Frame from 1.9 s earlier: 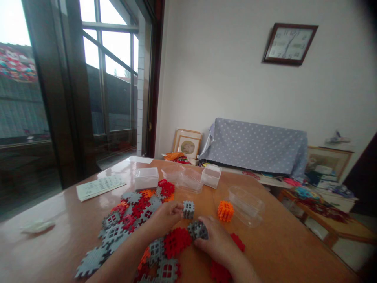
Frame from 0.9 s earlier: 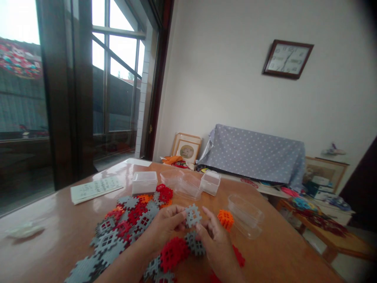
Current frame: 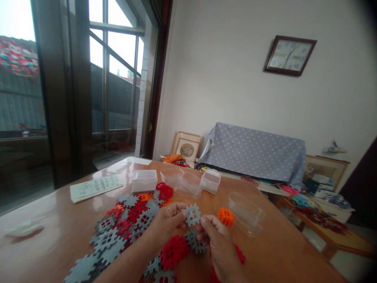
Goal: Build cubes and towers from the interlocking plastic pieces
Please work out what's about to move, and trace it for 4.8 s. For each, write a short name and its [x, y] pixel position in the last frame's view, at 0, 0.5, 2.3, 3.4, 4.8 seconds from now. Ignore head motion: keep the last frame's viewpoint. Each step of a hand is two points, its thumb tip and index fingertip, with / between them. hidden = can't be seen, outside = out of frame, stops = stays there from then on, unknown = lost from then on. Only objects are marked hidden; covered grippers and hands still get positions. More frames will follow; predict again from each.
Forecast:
left hand: [190, 213]/[190, 211] [188, 221]/[190, 209] [185, 202]/[185, 213] unknown
right hand: [204, 218]/[200, 225] [204, 217]/[199, 221] [206, 215]/[204, 211] [199, 219]/[202, 209] unknown

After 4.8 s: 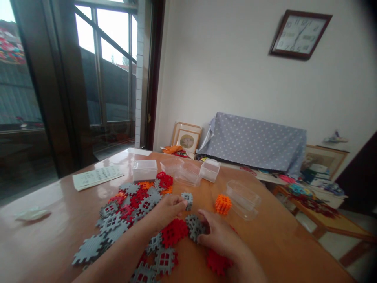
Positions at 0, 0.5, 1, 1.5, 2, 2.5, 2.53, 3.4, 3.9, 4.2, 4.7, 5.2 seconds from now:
small gray interlocking tile: [196, 226] [197, 226] [196, 212] [195, 203] [191, 199] [187, 195] stops
small gray interlocking tile: hidden hidden hidden [196, 227] [196, 227] [196, 227] [196, 227] [196, 227] [196, 226] [197, 226] [197, 219] [199, 216]
left hand: [190, 203]/[186, 210] [192, 206]/[189, 211] [196, 212]/[193, 214] [192, 211]/[191, 196] [186, 207]/[189, 195] [182, 201]/[183, 193] [182, 202]/[183, 193] [182, 200]/[184, 193] [184, 205]/[188, 203] [187, 209]/[190, 208] [189, 222]/[198, 208] [194, 227]/[198, 207]

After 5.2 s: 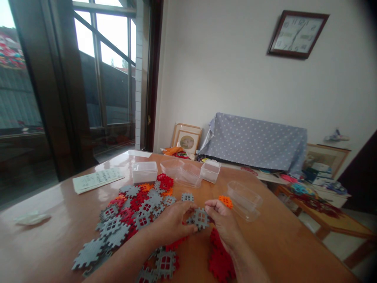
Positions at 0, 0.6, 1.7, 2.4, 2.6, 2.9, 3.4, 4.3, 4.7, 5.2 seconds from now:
small gray interlocking tile: [200, 219] hidden [188, 198] [187, 198] [187, 198] [187, 198] [187, 198] hidden hidden hidden
small gray interlocking tile: hidden [195, 225] [195, 225] [195, 225] [195, 225] [199, 221] [197, 203] [185, 197] stops
right hand: [207, 206]/[206, 206] [212, 202]/[210, 204] [212, 203]/[210, 205] [201, 234]/[192, 216] [200, 236]/[192, 215] [202, 229]/[197, 209] [199, 210]/[199, 192] [194, 190]/[196, 184] [199, 191]/[189, 193] [197, 191]/[187, 193]

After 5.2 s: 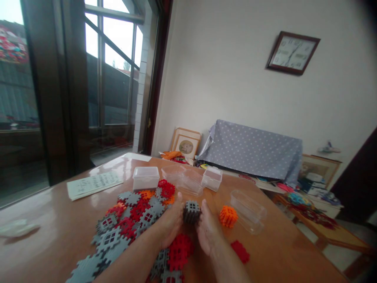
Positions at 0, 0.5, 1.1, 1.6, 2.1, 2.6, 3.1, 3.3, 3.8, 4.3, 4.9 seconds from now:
left hand: [181, 195]/[195, 201] [184, 197]/[192, 201] [186, 197]/[196, 202] [185, 195]/[193, 199] [181, 195]/[189, 201] [179, 194]/[187, 206] [179, 194]/[185, 205] [171, 189]/[179, 197] [151, 183]/[157, 188] [175, 206]/[173, 209] [179, 244]/[179, 233]
right hand: [203, 200]/[193, 202] [207, 205]/[197, 208] [204, 205]/[195, 205] [205, 204]/[195, 203] [207, 204]/[195, 204] [208, 204]/[195, 205] [213, 205]/[203, 207] [219, 207]/[210, 205] [209, 211]/[203, 219] [210, 212]/[206, 223] [198, 221]/[198, 231]

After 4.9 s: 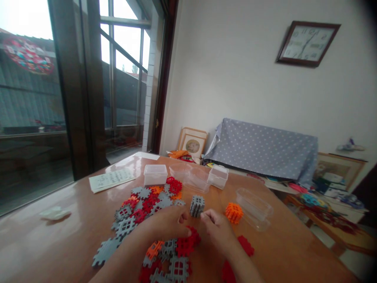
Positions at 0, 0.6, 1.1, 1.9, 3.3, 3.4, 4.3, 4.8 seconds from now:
red interlocking tile: [187, 241] [190, 236] [187, 231] [181, 216] hidden hidden hidden hidden
left hand: [186, 233]/[186, 224] [189, 253]/[189, 230] [185, 229]/[187, 227] [183, 208]/[182, 207] [181, 219]/[177, 224] unknown
right hand: [203, 214]/[203, 223] [203, 212]/[201, 220] [195, 218]/[194, 226] [193, 220]/[192, 224] [193, 221]/[192, 230] [193, 221]/[192, 229] [193, 221]/[192, 228] [193, 220]/[192, 226]

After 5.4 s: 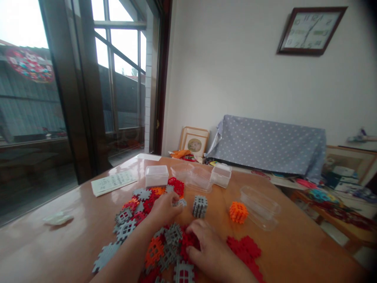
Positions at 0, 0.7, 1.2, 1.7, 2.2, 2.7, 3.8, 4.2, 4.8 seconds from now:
small gray interlocking tile: [181, 203] [195, 203] [206, 201] [204, 198] [200, 200] stops
left hand: [180, 207]/[179, 202] [190, 199]/[199, 201] [190, 199]/[197, 202] [182, 190]/[191, 195] [181, 191]/[194, 195] [184, 191]/[196, 195] [185, 192]/[203, 202] [179, 186]/[190, 193] [178, 187]/[182, 194]
right hand: [193, 248]/[188, 239] [199, 218]/[207, 197] [207, 212]/[211, 196] [206, 203]/[207, 193] [202, 206]/[203, 195] [209, 199]/[203, 197] [211, 197]/[195, 198] [215, 198]/[209, 193] [189, 254]/[181, 237]

